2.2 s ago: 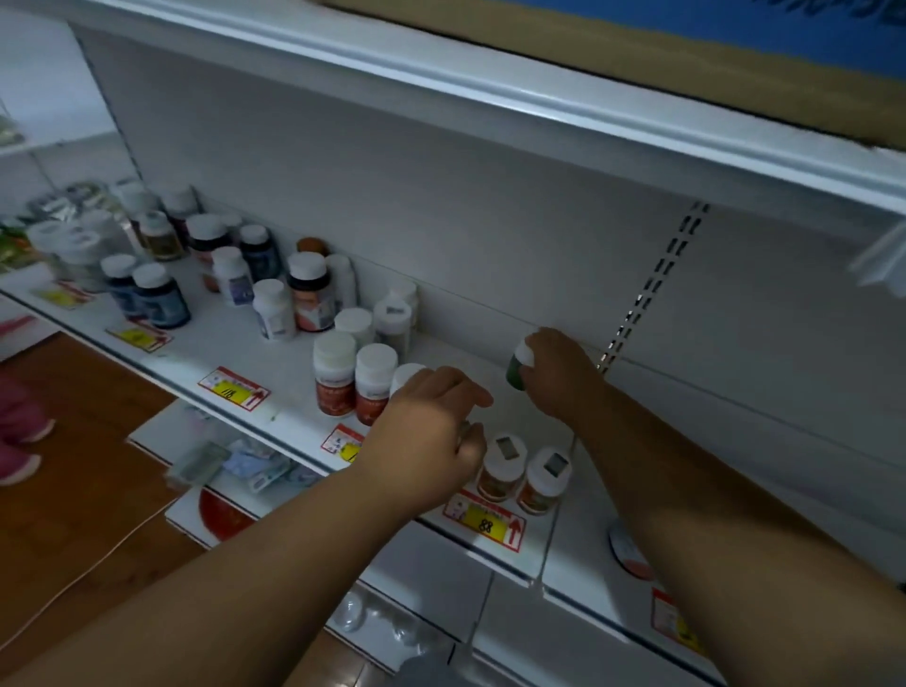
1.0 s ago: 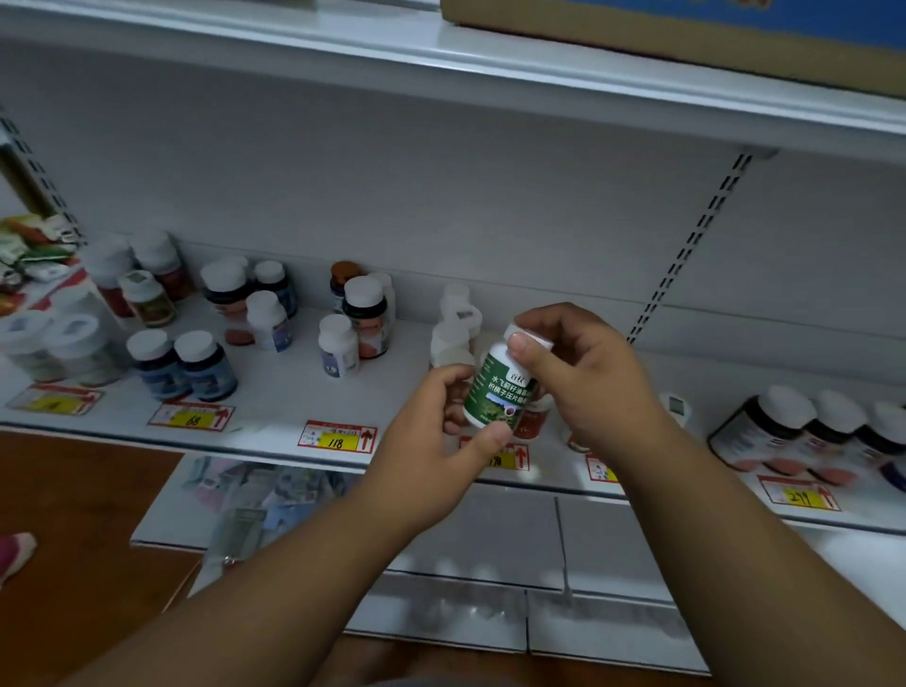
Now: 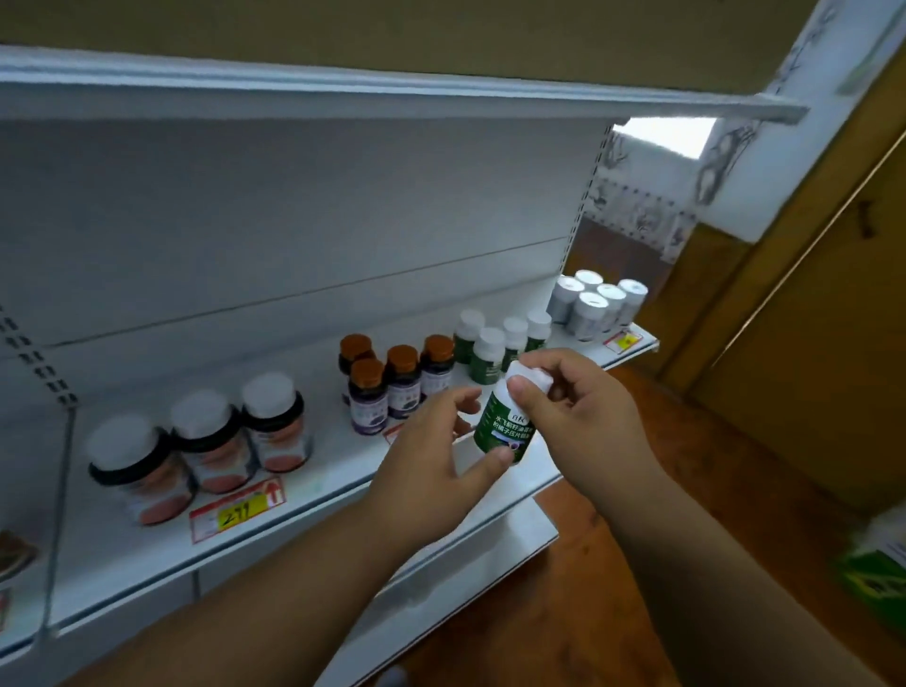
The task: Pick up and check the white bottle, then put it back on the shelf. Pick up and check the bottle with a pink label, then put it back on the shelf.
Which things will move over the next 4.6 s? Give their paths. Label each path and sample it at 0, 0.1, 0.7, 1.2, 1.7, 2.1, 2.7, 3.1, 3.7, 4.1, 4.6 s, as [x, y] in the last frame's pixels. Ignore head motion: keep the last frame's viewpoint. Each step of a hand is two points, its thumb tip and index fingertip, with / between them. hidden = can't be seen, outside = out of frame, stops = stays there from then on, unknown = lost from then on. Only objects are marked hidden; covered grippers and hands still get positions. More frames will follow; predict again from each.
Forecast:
white bottle with green label: [510, 414] [531, 373] [517, 287] [505, 318] hidden hidden hidden hidden hidden hidden hidden
left hand: [512, 451]/[487, 387] [530, 406]/[507, 351] [541, 308]/[497, 275] [526, 316]/[476, 291] [464, 341]/[429, 322] [17, 616]/outside outside outside outside outside outside
right hand: [516, 379]/[519, 362] [536, 342]/[541, 329] [509, 273]/[522, 266] [491, 308]/[501, 304] [457, 291]/[458, 292] outside outside outside outside outside unknown

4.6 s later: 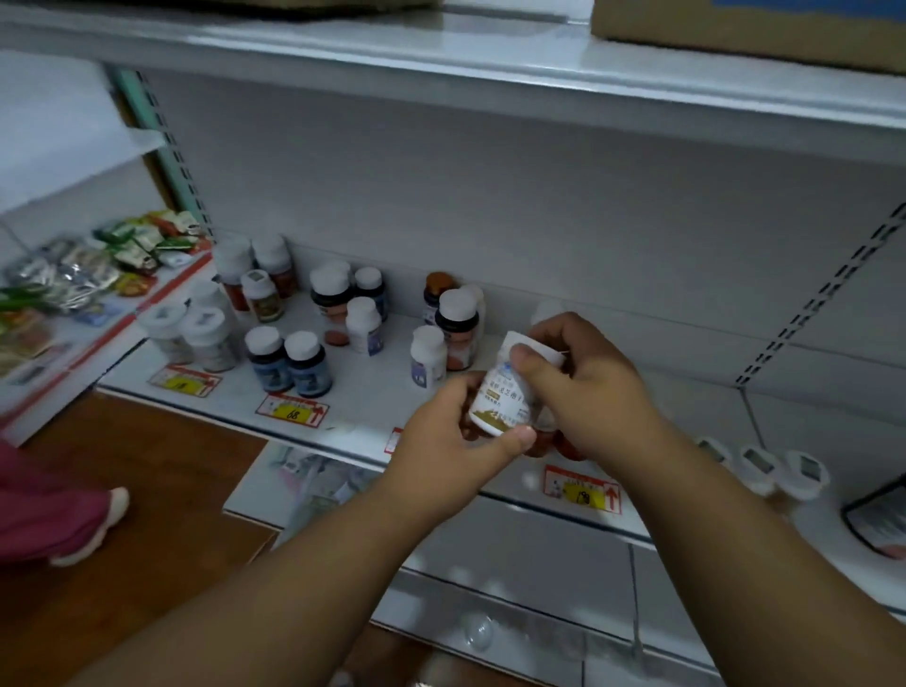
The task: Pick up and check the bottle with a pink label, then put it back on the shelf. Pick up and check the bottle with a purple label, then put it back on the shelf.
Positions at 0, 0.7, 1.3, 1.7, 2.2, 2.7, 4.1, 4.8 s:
white jar with gold-trimmed label: [511, 387] [199, 272] [232, 289] [236, 301] [240, 316] stops
small white bottle with blue label: [211, 300] [211, 300] [211, 300] [201, 294] [155, 247] [244, 306] [425, 346] [433, 394]
small white bottle with blue label: [428, 356] [428, 356] [428, 356] [428, 356] [428, 356] hidden [407, 385] [413, 390]
left hand: [531, 430]/[506, 387] [156, 306]/[143, 275] [193, 332]/[187, 294] [172, 318]/[169, 286] [137, 281]/[132, 246] [235, 338]/[227, 288] [404, 401]/[400, 352] [399, 404]/[405, 363]
right hand: [518, 342]/[526, 343] [193, 267]/[204, 244] [218, 291]/[232, 287] [192, 287]/[197, 274] [140, 209]/[170, 215] [235, 264]/[245, 267] [418, 343]/[436, 334] [429, 393]/[446, 371]

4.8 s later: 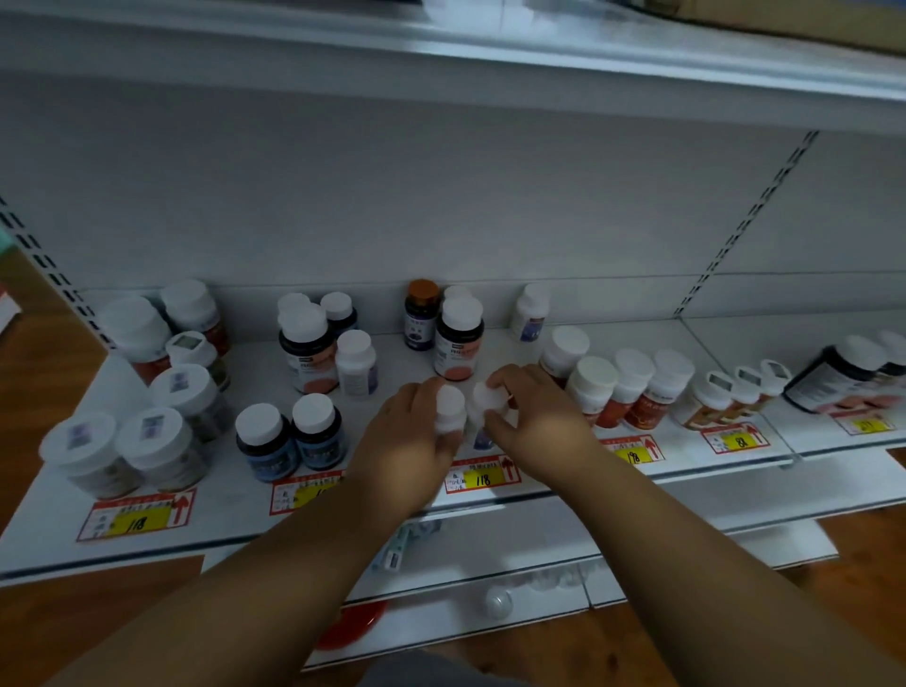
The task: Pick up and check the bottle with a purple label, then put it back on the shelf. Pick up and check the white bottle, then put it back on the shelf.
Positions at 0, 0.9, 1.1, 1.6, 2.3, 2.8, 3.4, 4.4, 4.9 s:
small white bottle with blue label: [529, 313] [532, 315] [530, 296] [529, 397] [518, 411] stops
dark bottle with pink label: [459, 337] [459, 337] [459, 337] [459, 337] [462, 321] [463, 315] [772, 392] outside [808, 323]
left hand: [456, 437]/[440, 391] [527, 389]/[488, 358] [530, 409]/[487, 364] [506, 422]/[492, 375] [510, 393]/[487, 341] [475, 338]/[445, 285] [785, 403]/[774, 403] outside/[873, 306] [868, 369]/[874, 356]
right hand: [488, 415]/[491, 386] [532, 292]/[536, 275] [542, 267]/[544, 251] [527, 385]/[534, 362] [485, 311]/[482, 283] [494, 257]/[508, 261] [860, 339]/[848, 351] outside [838, 326]/[821, 309]

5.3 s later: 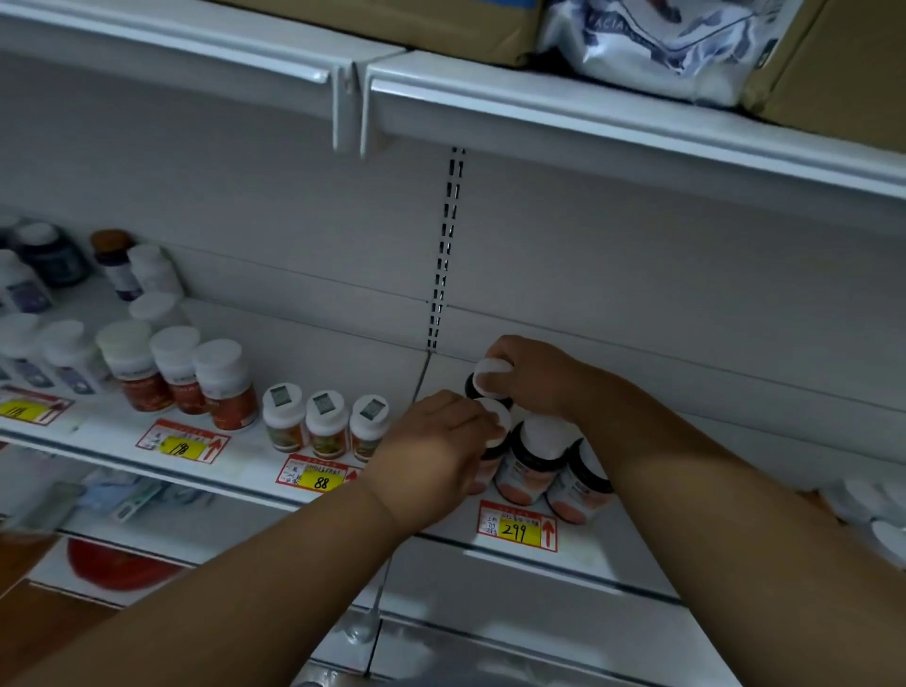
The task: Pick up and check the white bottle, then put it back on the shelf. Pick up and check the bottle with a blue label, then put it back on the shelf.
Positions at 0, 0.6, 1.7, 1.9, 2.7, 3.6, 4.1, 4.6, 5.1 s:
small white bottle with blue label: [154, 271] [154, 271] [90, 276] [23, 291] [21, 300] stops
orange-capped bottle with purple label: [118, 263] [118, 263] [118, 263] [118, 263] [116, 265] [83, 365] outside [796, 532] [781, 432]
left hand: [472, 445]/[491, 427] [164, 387]/[181, 361] outside outside outside outside/[6, 379] outside [804, 630]/[804, 545] [816, 536]/[746, 421]
right hand: [483, 378]/[499, 371] [172, 290]/[186, 286] [77, 259]/[97, 241] [5, 284]/[24, 265] [77, 236]/[81, 237] outside [535, 682]/[556, 650] [889, 518]/outside [826, 415]/[821, 403]

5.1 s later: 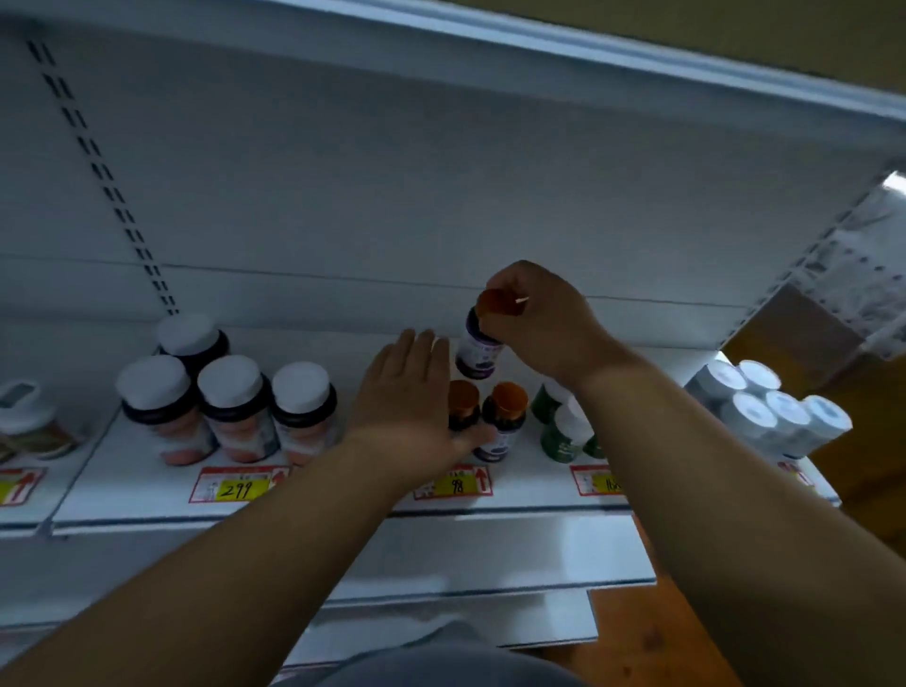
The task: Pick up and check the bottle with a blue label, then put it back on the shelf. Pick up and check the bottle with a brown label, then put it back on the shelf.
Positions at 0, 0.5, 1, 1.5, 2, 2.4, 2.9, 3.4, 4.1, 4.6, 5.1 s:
orange-capped bottle with purple label: [486, 334] [462, 364] hidden hidden hidden hidden hidden hidden hidden hidden hidden
left hand: [494, 421]/[444, 329] [487, 419]/[438, 337] [350, 397]/[323, 365] outside outside outside outside outside outside outside outside
right hand: [487, 307]/[488, 297] [448, 362]/[448, 356] [355, 316]/[343, 296] outside outside outside outside outside outside outside outside

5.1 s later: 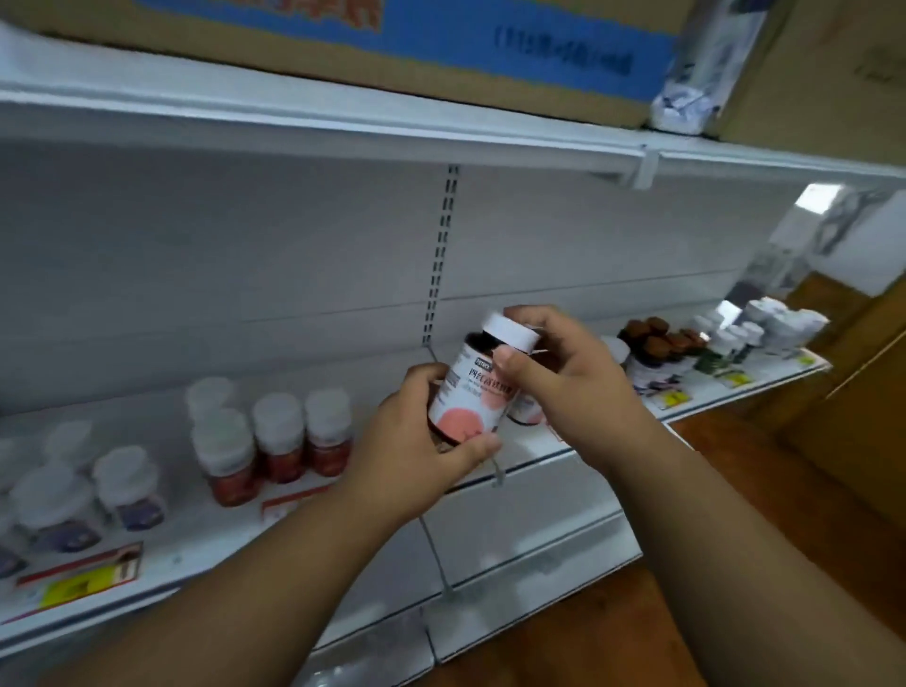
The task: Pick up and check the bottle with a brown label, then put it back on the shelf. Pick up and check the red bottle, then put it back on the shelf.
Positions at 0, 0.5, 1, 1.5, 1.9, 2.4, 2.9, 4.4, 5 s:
dark bottle with pink label: [481, 382] [576, 312] [553, 318] [550, 332] hidden hidden hidden hidden hidden
left hand: [502, 439]/[459, 376] [583, 360]/[543, 326] [607, 359]/[549, 302] [607, 358]/[547, 305] [534, 363]/[484, 350] [91, 550]/[11, 525] outside outside outside
right hand: [497, 351]/[502, 323] [601, 277]/[601, 257] [561, 316]/[556, 301] [557, 324]/[555, 320] [510, 311]/[505, 306] outside outside outside outside

